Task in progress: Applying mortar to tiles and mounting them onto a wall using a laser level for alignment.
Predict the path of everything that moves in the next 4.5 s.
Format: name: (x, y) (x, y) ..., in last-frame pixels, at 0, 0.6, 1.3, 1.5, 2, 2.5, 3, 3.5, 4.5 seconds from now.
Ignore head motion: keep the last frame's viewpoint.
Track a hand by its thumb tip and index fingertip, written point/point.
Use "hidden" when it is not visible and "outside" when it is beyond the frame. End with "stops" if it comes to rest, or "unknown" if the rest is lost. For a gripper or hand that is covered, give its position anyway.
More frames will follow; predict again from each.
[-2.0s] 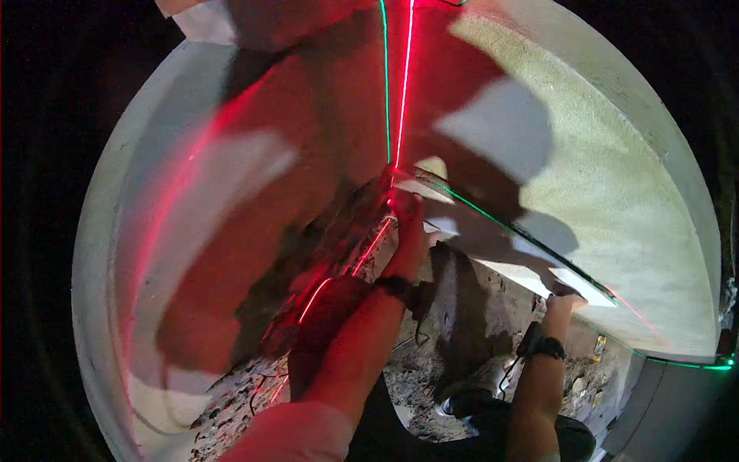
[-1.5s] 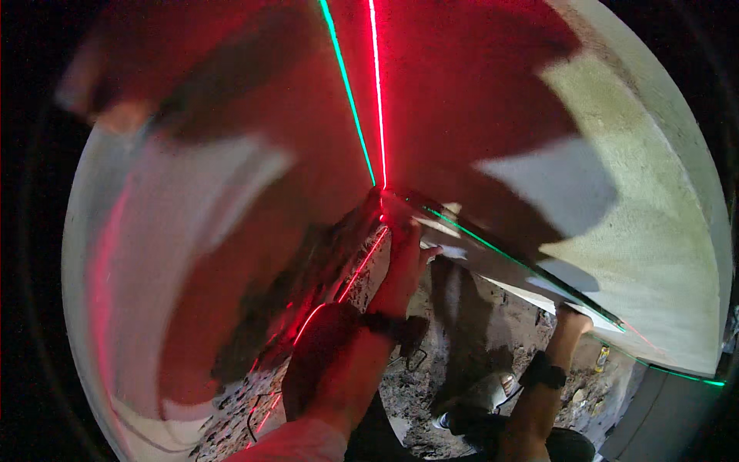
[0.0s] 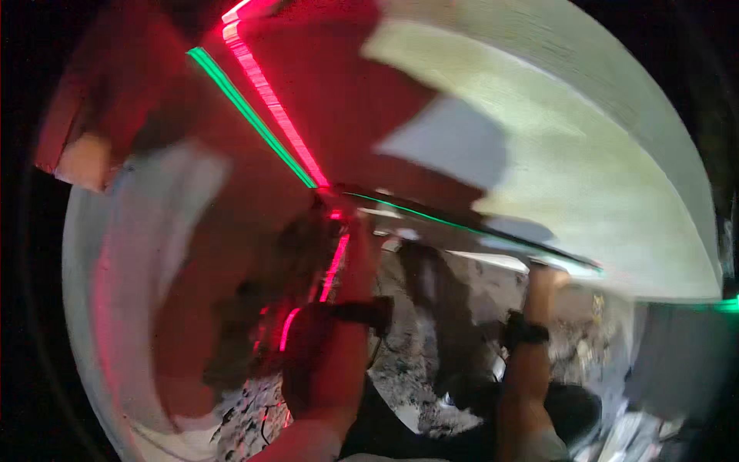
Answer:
large rectangular mortar-coated tile: (462, 239) (473, 249) (449, 244) (450, 248) (454, 254) (451, 252) (449, 253) (461, 269) (448, 313)
left hand: (359, 213)/(367, 202) (454, 254)/(468, 235) (491, 247)/(490, 244) (494, 244)/(491, 239) (492, 241)/(492, 239) (493, 241)/(488, 240) (493, 240)/(489, 237) (477, 279)/(477, 278) (311, 319)/(338, 280)
right hand: (569, 263)/(560, 247) (569, 298)/(568, 290) (536, 259)/(541, 254) (535, 257)/(541, 256) (529, 258)/(541, 255) (526, 255)/(539, 254) (530, 254)/(540, 252) (521, 288)/(530, 290) (568, 333)/(547, 315)

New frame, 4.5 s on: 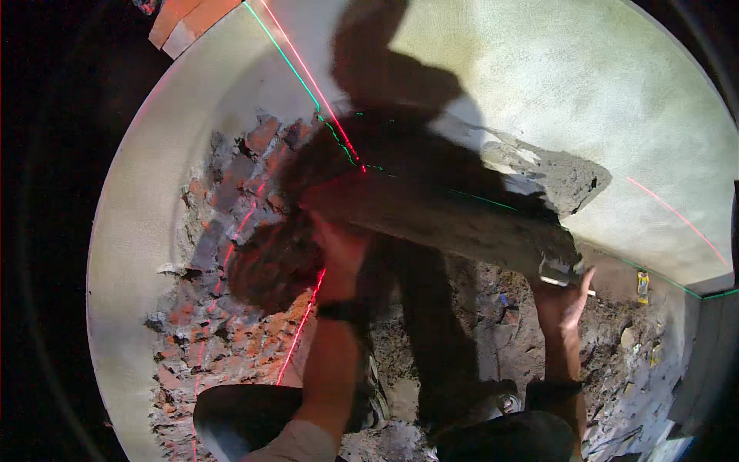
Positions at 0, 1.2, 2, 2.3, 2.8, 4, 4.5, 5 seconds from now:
large rectangular mortar-coated tile: (445, 225) (461, 289) outside hidden hidden hidden hidden hidden
left hand: (310, 214)/(344, 194) (261, 260)/(305, 238) (287, 394)/(362, 406) unknown
right hand: (596, 266)/(566, 243) (637, 334)/(590, 331) unknown

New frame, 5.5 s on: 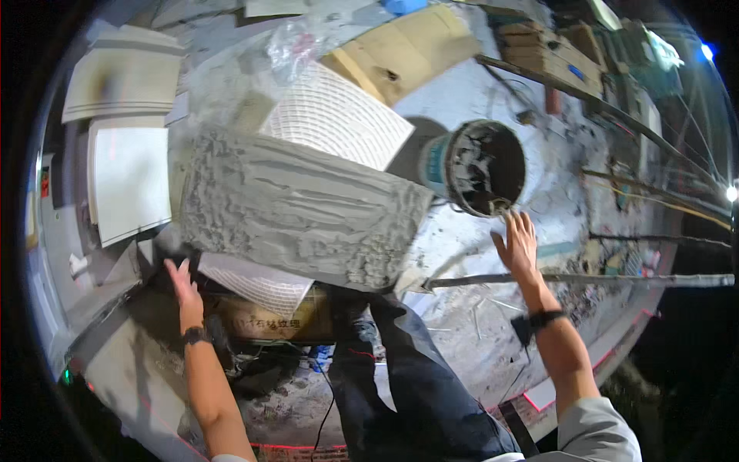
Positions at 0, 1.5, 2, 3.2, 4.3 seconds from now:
steel trowel with wooden handle: (494, 202) (404, 233) (490, 230) (187, 231) (493, 231)
left hand: (169, 262)/(180, 259) (321, 294)/(334, 293) (309, 302)/(325, 300) (350, 280)/(353, 275) (352, 344)/(347, 336)
right hand: (496, 235)/(508, 215) (435, 262)/(431, 258) (495, 266)/(496, 269) (184, 240)/(195, 239) (496, 249)/(497, 256)

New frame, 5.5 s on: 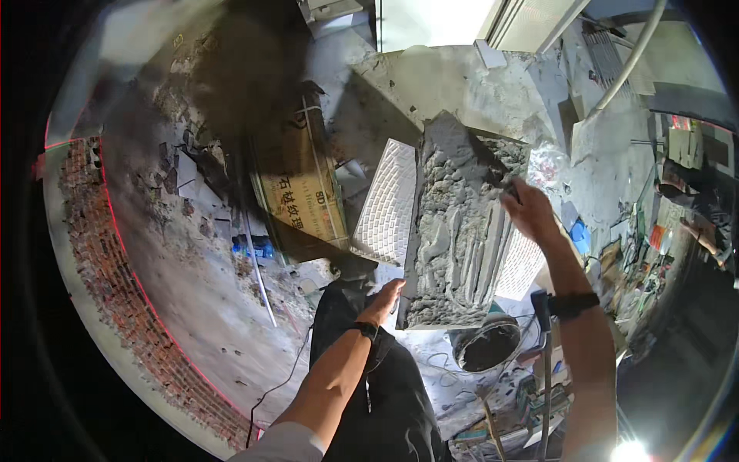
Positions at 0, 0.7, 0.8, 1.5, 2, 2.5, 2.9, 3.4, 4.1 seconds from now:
steel trowel with wooden handle: (485, 167) (452, 352) (446, 346) (498, 338) (567, 245) (565, 239) (564, 237) (559, 294) (418, 272)
left hand: (401, 285)/(402, 283) (480, 121)/(460, 107) (488, 130)/(461, 116) (456, 125)/(432, 118) (345, 194)/(336, 204) (353, 197)/(339, 194) (359, 197)/(346, 195) (305, 231)/(291, 221) (319, 367)/(324, 348)
right hand: (505, 197)/(512, 189) (452, 355)/(438, 347) (447, 351)/(433, 340) (497, 346)/(484, 334) (560, 259)/(555, 260) (558, 251)/(553, 252) (556, 249)/(552, 252) (543, 318)/(544, 316) (420, 298)/(416, 307)

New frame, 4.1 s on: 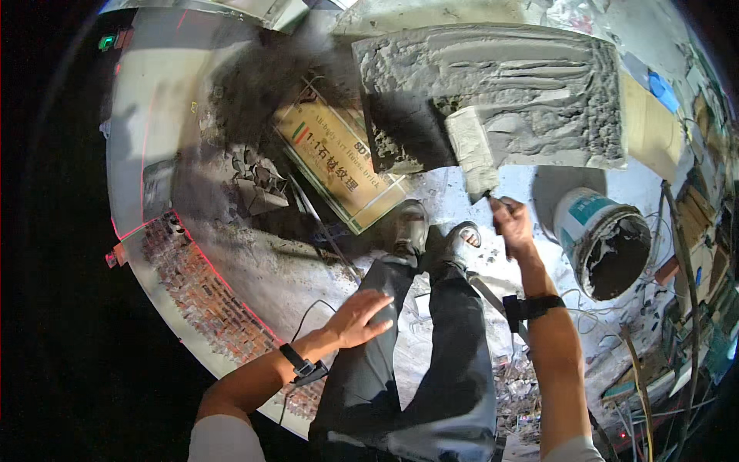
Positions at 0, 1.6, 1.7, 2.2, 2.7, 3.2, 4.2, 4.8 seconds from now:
steel trowel with wooden handle: (477, 170) (403, 176) (412, 167) (604, 248) (579, 314) (641, 98) (542, 177) (417, 186)
left hand: (388, 325)/(391, 299) (389, 317)/(393, 302) (387, 313)/(391, 299) (401, 299)/(404, 283) (413, 246)/(407, 235) (390, 287)/(390, 280) (375, 286)/(376, 281) (371, 298)/(372, 294)
right hand: (493, 202)/(495, 218) (409, 225)/(423, 219) (415, 222)/(430, 216) (587, 263)/(578, 265) (571, 338)/(565, 344) (655, 145)/(655, 140) (510, 230)/(524, 234) (402, 234)/(409, 241)

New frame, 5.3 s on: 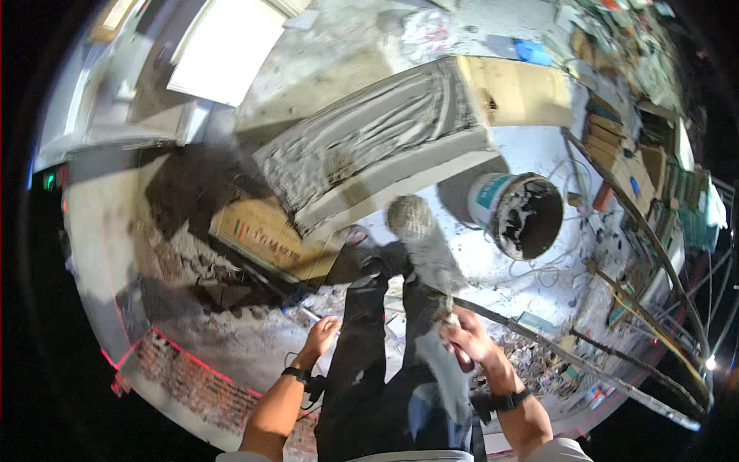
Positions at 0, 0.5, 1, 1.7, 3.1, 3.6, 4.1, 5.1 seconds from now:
steel trowel with wooden handle: (433, 263) (528, 237) (460, 151) (347, 211) (300, 227) (468, 260) (501, 212) (350, 230)
left hand: (339, 323)/(340, 319) (330, 319)/(329, 313) (336, 321)/(336, 315) (348, 337)/(349, 334) (360, 326)/(362, 322) (361, 316)/(361, 310) (332, 321)/(330, 316) (344, 330)/(345, 326)
right hand: (443, 331)/(438, 322) (499, 274)/(505, 273) (441, 194)/(451, 191) (334, 257)/(345, 251) (291, 271)/(296, 271) (463, 330)/(461, 319) (496, 266)/(500, 259) (392, 264)/(395, 259)

